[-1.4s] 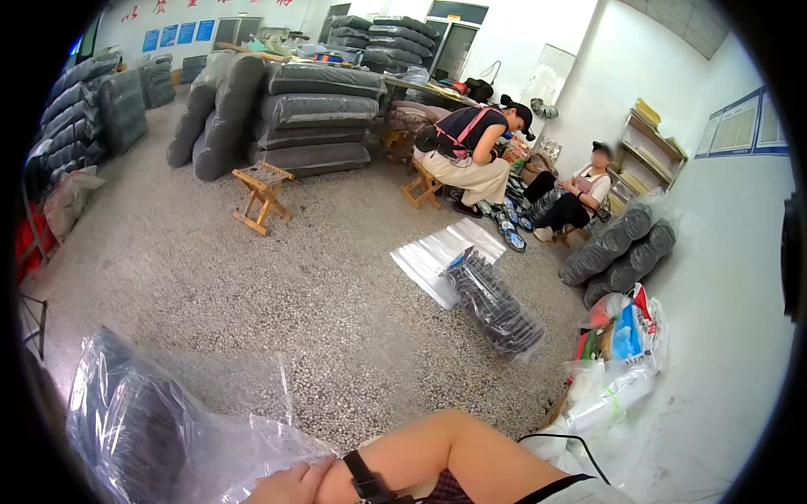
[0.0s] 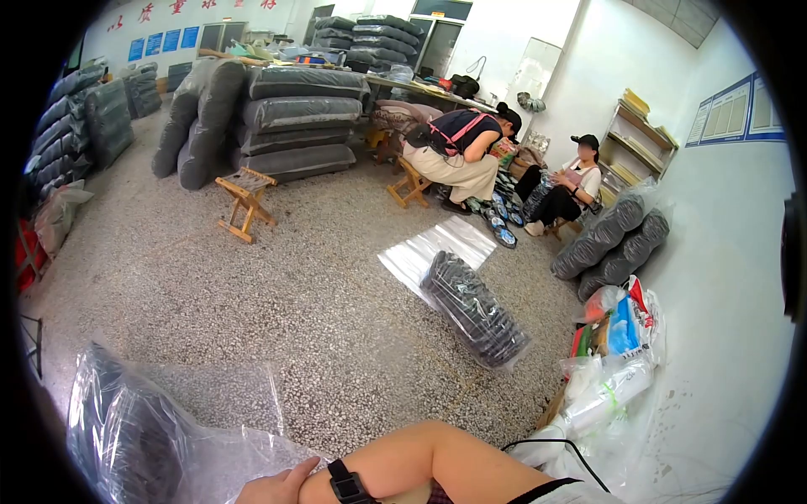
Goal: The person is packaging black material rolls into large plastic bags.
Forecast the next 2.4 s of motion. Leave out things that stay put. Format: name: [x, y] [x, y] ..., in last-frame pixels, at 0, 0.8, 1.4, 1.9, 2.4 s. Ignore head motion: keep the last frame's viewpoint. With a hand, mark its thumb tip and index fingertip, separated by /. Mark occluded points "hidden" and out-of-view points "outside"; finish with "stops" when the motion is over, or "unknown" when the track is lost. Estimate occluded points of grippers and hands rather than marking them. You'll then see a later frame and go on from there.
left hand: outside/[308, 454] outside/[311, 453] outside/[308, 454] [333, 484]/[317, 448] outside/[266, 497]
right hand: [261, 454]/[259, 432] [255, 460]/[252, 433] [251, 471]/[248, 442] [282, 492]/[261, 483] [299, 459]/[287, 441]

